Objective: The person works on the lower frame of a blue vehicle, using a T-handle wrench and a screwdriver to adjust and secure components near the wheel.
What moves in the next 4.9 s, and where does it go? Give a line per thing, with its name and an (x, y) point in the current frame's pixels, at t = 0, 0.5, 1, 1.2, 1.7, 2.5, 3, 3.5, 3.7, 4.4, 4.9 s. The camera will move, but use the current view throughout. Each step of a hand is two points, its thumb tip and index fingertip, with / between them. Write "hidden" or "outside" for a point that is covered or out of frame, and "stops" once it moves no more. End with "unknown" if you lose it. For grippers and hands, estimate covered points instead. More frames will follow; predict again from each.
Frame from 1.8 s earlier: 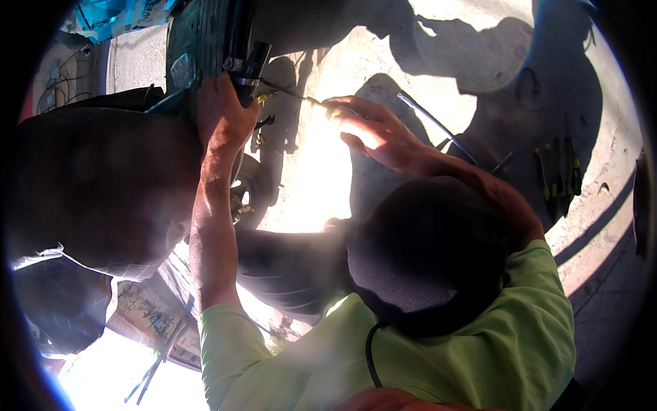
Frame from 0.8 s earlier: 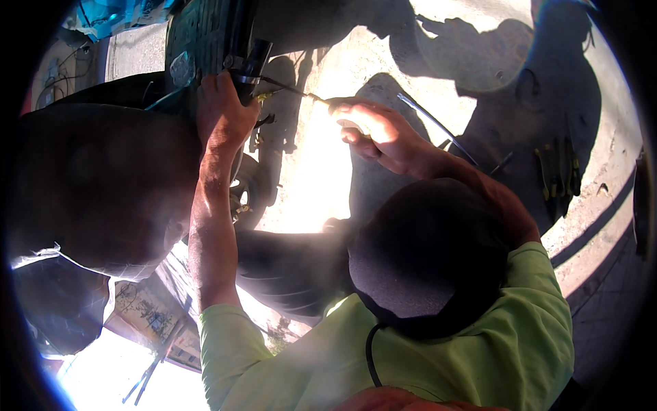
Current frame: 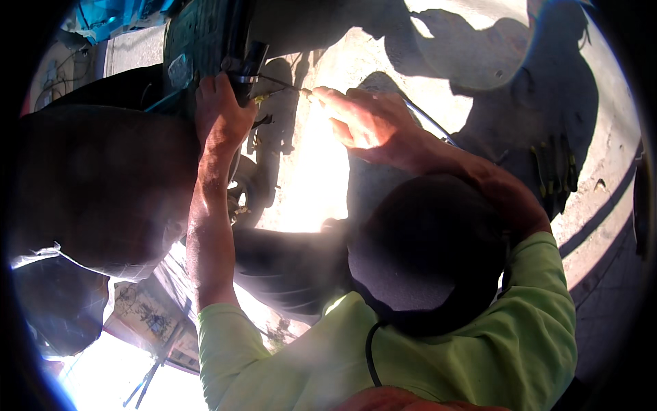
yellow and black screwdriver: (311, 95) (317, 92) (321, 92) (317, 97) (327, 96) (316, 108) (316, 107) (316, 107) (317, 107) (316, 102) (314, 99)
right hand: (337, 119)/(326, 94) (331, 107)/(328, 106) (344, 79)/(336, 93) (330, 110)/(327, 102) (344, 110)/(338, 109) (332, 118)/(321, 125) (331, 114)/(319, 123) (330, 112)/(325, 126) (331, 111)/(328, 127) (327, 105)/(324, 120) (333, 119)/(328, 100)

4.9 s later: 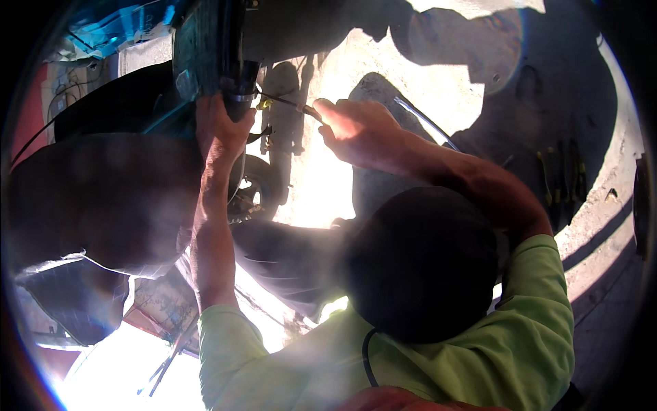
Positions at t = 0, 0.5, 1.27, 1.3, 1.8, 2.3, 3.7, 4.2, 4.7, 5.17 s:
right hand: (327, 130)/(322, 111) (315, 124)/(318, 133) (322, 125)/(324, 114) (323, 124)/(324, 113) (314, 120)/(305, 130) (312, 126)/(312, 133) (320, 109)/(317, 118) (316, 121)/(317, 121) (315, 124)/(310, 121) (318, 128)/(311, 120)

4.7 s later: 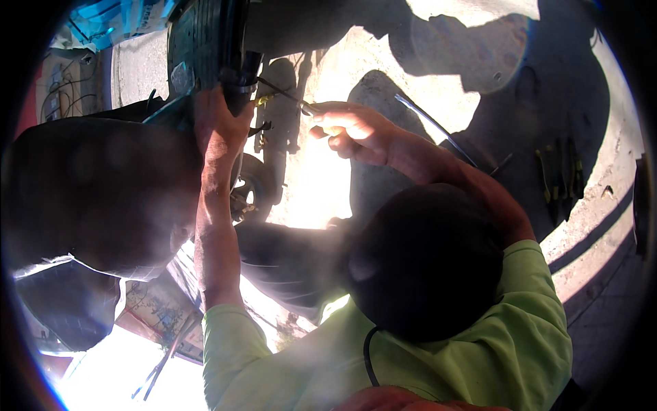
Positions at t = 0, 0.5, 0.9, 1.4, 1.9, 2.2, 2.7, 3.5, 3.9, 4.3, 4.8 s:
yellow and black screwdriver: (308, 107) (312, 105) (312, 105) (313, 98) (314, 98) (313, 100) (316, 92) (314, 97) (315, 94) stops
right hand: (318, 118)/(311, 115) (320, 122)/(312, 114) (322, 101)/(319, 107) (320, 116)/(322, 107) (324, 121)/(323, 111) (332, 96)/(323, 100) (326, 110)/(329, 95) (332, 97)/(328, 96) (327, 113)/(321, 99) (345, 84)/(329, 95) (337, 88)/(329, 86)

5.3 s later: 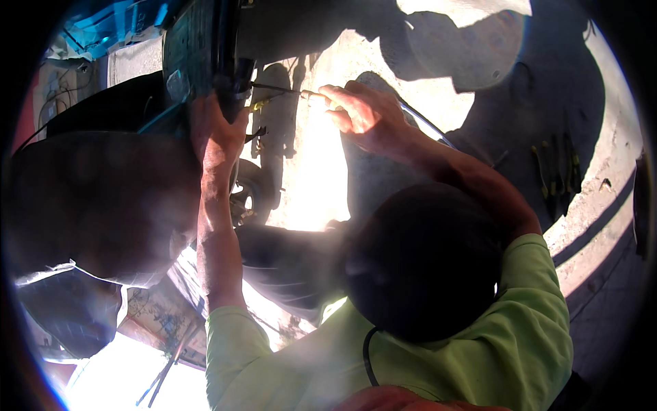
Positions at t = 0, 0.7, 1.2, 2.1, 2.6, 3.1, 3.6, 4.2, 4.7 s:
yellow and black screwdriver: (310, 95) (304, 97) (312, 104) (314, 101) (312, 100) (312, 100) (314, 104) (309, 110) (315, 104)
left hand: (245, 108)/(220, 89) (244, 108)/(220, 90) (245, 107)/(220, 88) (244, 108)/(219, 90) (245, 107)/(221, 88) (242, 110)/(218, 90) (240, 114)/(217, 93) stops
right hand: (332, 111)/(327, 91) (322, 113)/(318, 92) (336, 109)/(327, 124) (326, 120)/(322, 113) (343, 93)/(325, 112) (335, 104)/(327, 102) (330, 112)/(324, 104) (329, 115)/(321, 121) (330, 120)/(330, 106)

